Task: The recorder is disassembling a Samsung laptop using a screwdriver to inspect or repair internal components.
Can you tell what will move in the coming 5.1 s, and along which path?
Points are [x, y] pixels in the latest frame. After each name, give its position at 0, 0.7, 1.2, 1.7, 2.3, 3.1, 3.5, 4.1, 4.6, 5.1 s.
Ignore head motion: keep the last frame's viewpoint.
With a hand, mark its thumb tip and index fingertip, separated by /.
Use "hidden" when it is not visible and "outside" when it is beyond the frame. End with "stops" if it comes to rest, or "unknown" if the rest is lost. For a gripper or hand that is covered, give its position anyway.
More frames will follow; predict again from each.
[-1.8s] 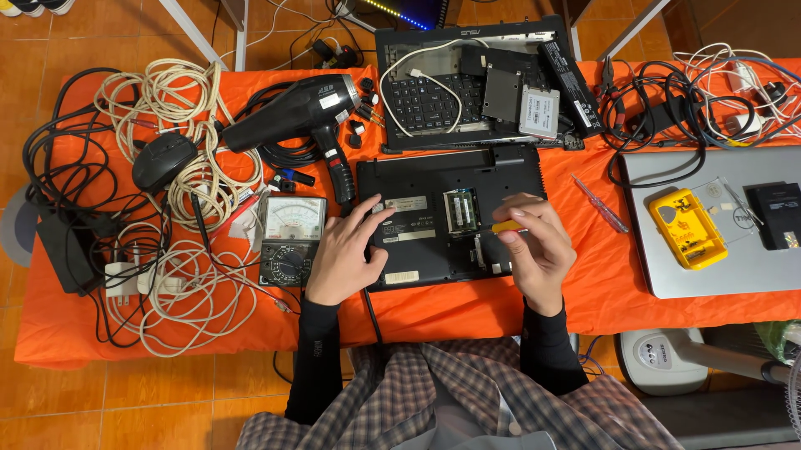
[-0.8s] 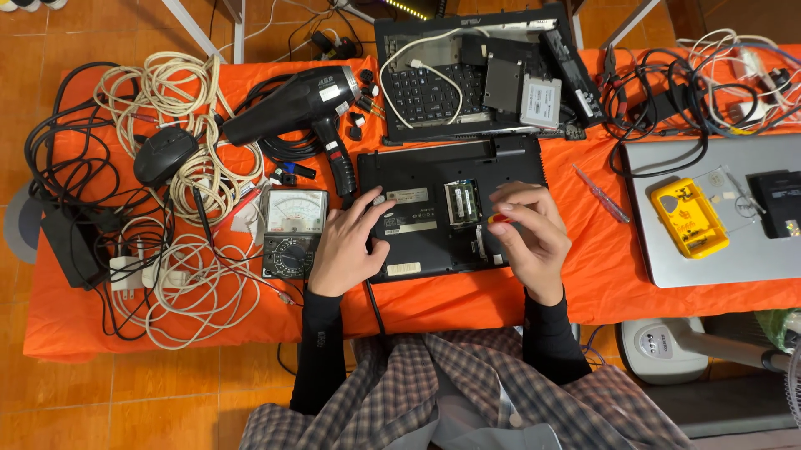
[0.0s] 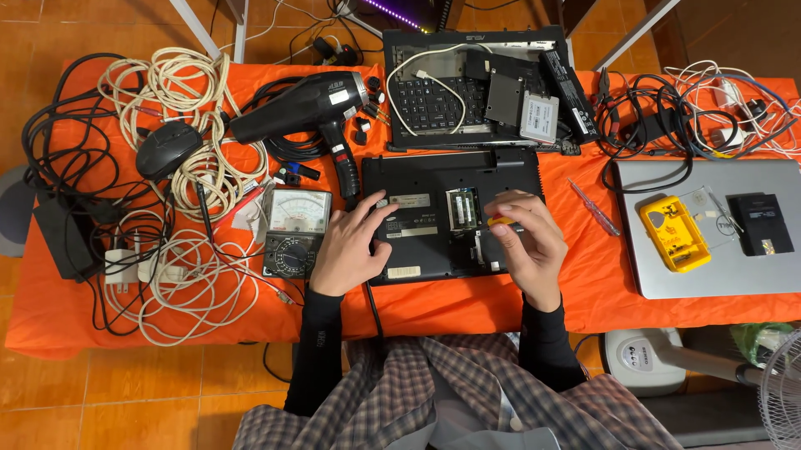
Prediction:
left hand: [378, 246]/[393, 207] [375, 244]/[392, 206] [375, 244]/[393, 207] [379, 246]/[395, 211] [383, 244]/[398, 210] [378, 241]/[380, 180] [378, 242]/[382, 182] [379, 243]/[384, 184] stops
right hand: [490, 226]/[497, 208] [488, 231]/[498, 210] [491, 228]/[502, 199] [490, 223]/[494, 197] [487, 225]/[500, 198] [500, 230]/[516, 195] [505, 226]/[514, 202] [505, 226]/[509, 205] stops

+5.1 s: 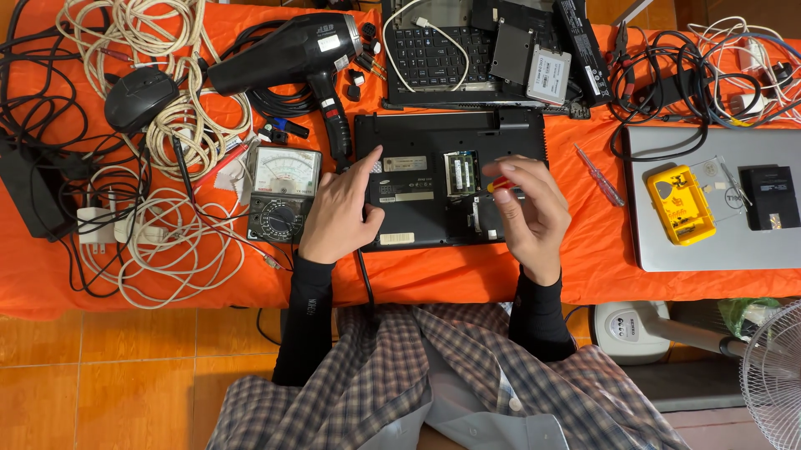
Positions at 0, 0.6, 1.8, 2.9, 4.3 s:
right hand: [493, 190]/[499, 167] [491, 193]/[497, 171] [492, 193]/[501, 169] [491, 194]/[501, 170] [504, 195]/[515, 172]

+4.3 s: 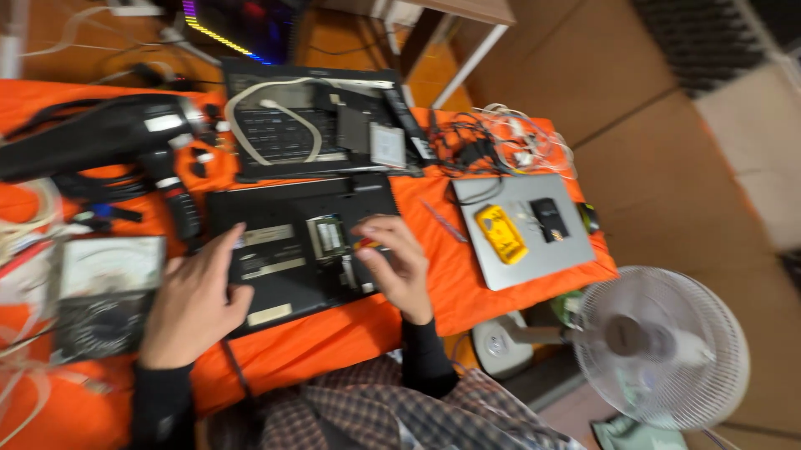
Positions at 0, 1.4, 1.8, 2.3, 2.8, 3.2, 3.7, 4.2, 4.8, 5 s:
yellow and red screwdriver: [363, 245] [345, 241] [354, 238] stops
left hand: [236, 284]/[232, 224] [207, 286]/[209, 219] [219, 282]/[220, 215] stops
right hand: [360, 250]/[363, 228] [341, 249]/[346, 228] [349, 240]/[357, 230] [347, 242]/[352, 220] stops

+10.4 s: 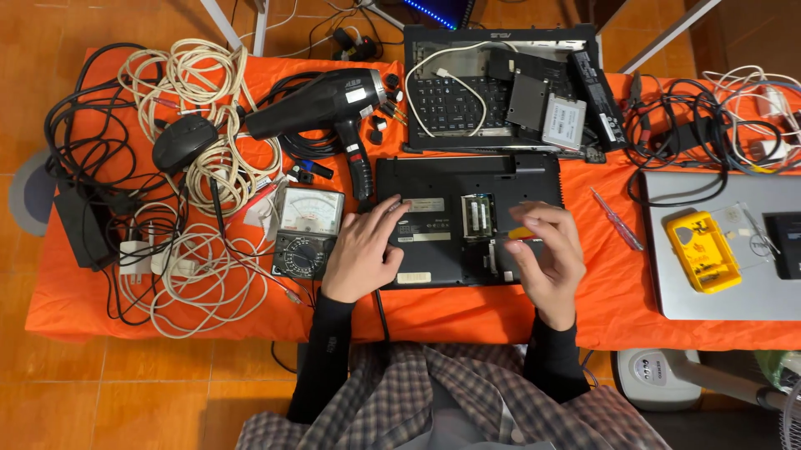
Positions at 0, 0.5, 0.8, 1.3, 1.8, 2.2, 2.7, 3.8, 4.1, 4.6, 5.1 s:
right hand: [504, 244]/[525, 219] [501, 234]/[508, 220] [504, 236]/[517, 218] [500, 246]/[518, 222] [505, 242]/[519, 218] [513, 239]/[519, 222] [504, 242]/[513, 226] [511, 240]/[517, 222] [506, 242]/[516, 223] [508, 241]/[518, 226] [511, 242]/[522, 229]

